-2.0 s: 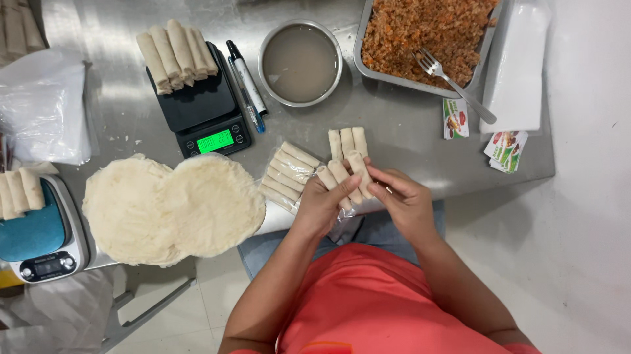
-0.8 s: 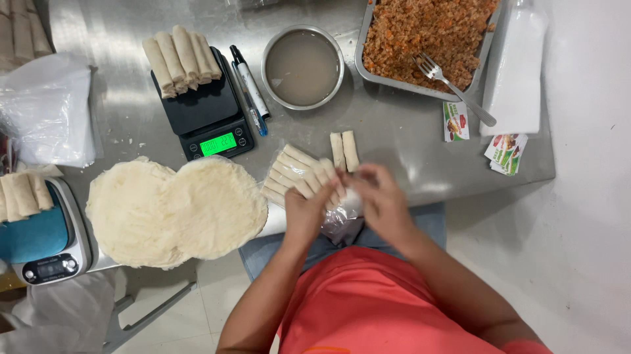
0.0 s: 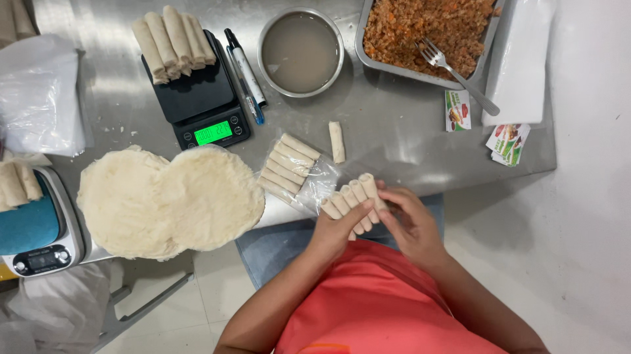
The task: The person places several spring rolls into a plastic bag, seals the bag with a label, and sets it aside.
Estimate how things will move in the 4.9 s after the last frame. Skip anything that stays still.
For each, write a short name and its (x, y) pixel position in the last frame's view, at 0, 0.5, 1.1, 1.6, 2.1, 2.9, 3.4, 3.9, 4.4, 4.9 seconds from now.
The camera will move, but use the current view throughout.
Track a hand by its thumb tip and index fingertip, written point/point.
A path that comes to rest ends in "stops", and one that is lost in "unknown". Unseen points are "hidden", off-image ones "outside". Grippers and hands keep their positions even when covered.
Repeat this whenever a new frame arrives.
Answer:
clear plastic bag of spring rolls: (302, 174) (302, 174) (305, 175) (311, 179) (300, 174) (305, 155) (301, 158) (315, 181) (308, 178) (310, 175)
handful of spring rolls: (353, 205) (408, 208) (344, 208) (326, 188) (319, 181) (318, 167) (318, 167) (332, 185) (325, 174) (327, 171)
single spring roll: (337, 142) (337, 142) (337, 142) (337, 142) (337, 142) (361, 208) hidden hidden hidden hidden
left hand: (376, 196)/(369, 205) (373, 239)/(380, 234) (295, 171)/(266, 141) (293, 171)/(273, 142) (327, 211)/(331, 182) (326, 209)/(324, 207) (322, 211)/(321, 209) (315, 192)/(317, 171) (326, 192)/(330, 167) (337, 194)/(335, 163)
right hand: (380, 216)/(380, 190) (418, 236)/(424, 192) (355, 232)/(361, 187) (336, 210)/(346, 169) (332, 200)/(334, 170) (373, 209)/(368, 200) (316, 198)/(333, 187) (375, 199)/(379, 186) (370, 168)/(371, 141) (365, 162)/(376, 133)

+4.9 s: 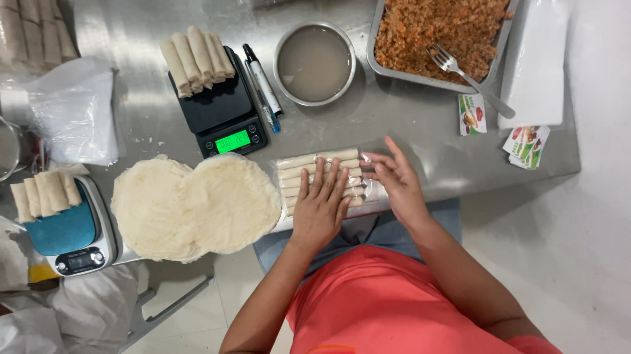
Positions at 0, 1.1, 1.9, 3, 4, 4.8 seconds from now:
printed product label: (472, 114) (472, 114) (470, 115) (384, 204) (373, 173) (336, 180)
left hand: (351, 198)/(349, 168) (358, 193)/(359, 164) (370, 193)/(362, 157) (382, 204)/(381, 200) (319, 187)/(314, 165) (317, 188)/(316, 165)
right hand: (379, 166)/(389, 137) (372, 174)/(376, 144) (464, 125)/(478, 122) (391, 209)/(394, 205) (383, 172)/(380, 167) (350, 178)/(346, 175)

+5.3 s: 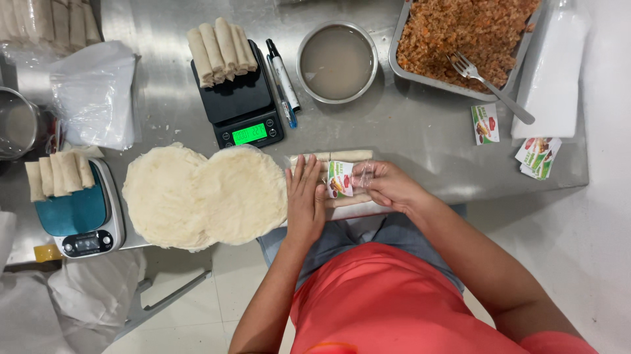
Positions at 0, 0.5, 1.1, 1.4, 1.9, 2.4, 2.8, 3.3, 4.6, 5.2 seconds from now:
clear plastic bag of spring rolls: (333, 180) (336, 181) (375, 201) (389, 201) outside outside stops
handful of spring rolls: (350, 178) (354, 177) (388, 218) (405, 204) hidden hidden hidden hidden hidden hidden
printed product label: (341, 180) (338, 178) (372, 202) (377, 197) (334, 66) outside outside outside hidden hidden
empty clear plastic bag: hidden hidden hidden hidden hidden hidden hidden (568, 126) (376, 208) (409, 227)
left hand: (323, 186)/(321, 161) (355, 193)/(338, 163) (365, 198)/(366, 165) (305, 181)/(302, 162) (316, 185)/(317, 172) (315, 185)/(317, 173) (316, 180)/(305, 160) (355, 196)/(354, 181) (369, 231)/(364, 218) (401, 256)/(416, 216)
right hand: (354, 182)/(350, 175) (383, 173)/(381, 176) (393, 226)/(393, 233) (407, 202)/(413, 210) outside (376, 14)/(374, 2) (547, 153)/(549, 151) (566, 145)/(569, 147) (376, 224)/(370, 219) (372, 232)/(369, 227)

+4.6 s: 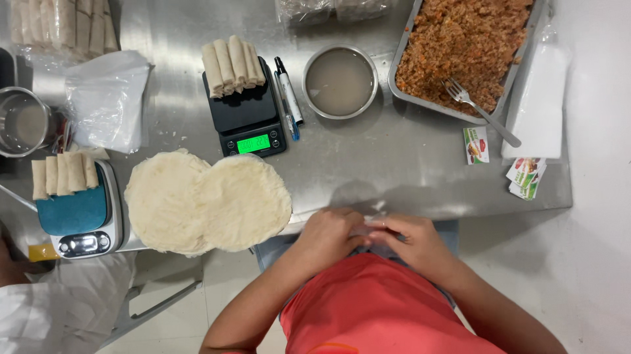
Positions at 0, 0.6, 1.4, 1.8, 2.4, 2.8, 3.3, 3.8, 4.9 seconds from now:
empty clear plastic bag: (373, 218) (403, 238) (373, 206) (328, 185) (318, 180) stops
stack of spring rolls: (233, 67) (233, 67) (233, 67) (233, 67) (228, 69) (238, 65) (415, 163) stops
left hand: (365, 241)/(361, 227) (395, 266)/(411, 227) (415, 252)/(424, 240) (370, 216)/(388, 190) (246, 102)/(205, 37) (247, 90)/(206, 21) (414, 197)/(407, 132) (291, 145)/(271, 137) (403, 198)/(396, 174)
right hand: (372, 233)/(366, 228) (368, 243)/(365, 237) (382, 199)/(366, 178) (382, 187)/(364, 189) (242, 104)/(219, 31) (252, 91)/(226, 32) (419, 191)/(428, 138) (435, 185)/(439, 162) (406, 198)/(417, 175)

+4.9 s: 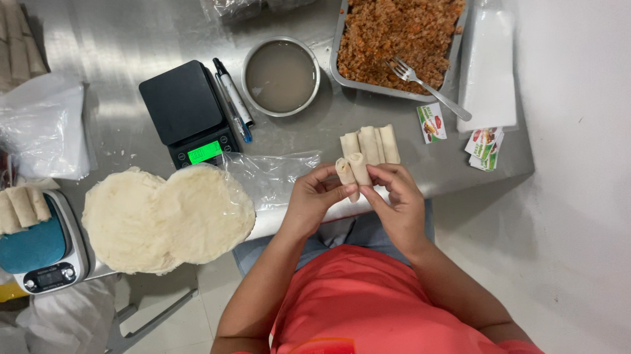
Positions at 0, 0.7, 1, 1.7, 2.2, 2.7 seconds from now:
small handful of spring rolls: (353, 174) (324, 179) (345, 180) (349, 174) (354, 175) (342, 174)
single spring roll: (389, 144) (389, 144) (389, 144) (396, 147) (402, 141) (418, 135)
single spring roll: hidden hidden (377, 147) (377, 147) (390, 159) (356, 169)
left hand: (359, 188)/(351, 163) (343, 166)/(340, 153) (376, 189)/(370, 165) (372, 168)/(366, 158) (379, 170)/(373, 155) (364, 167)/(359, 160)
right hand: (361, 188)/(369, 163) (373, 158)/(379, 140) (362, 194)/(362, 179) (392, 158)/(400, 147) (392, 176)/(398, 160) (412, 150)/(417, 142)

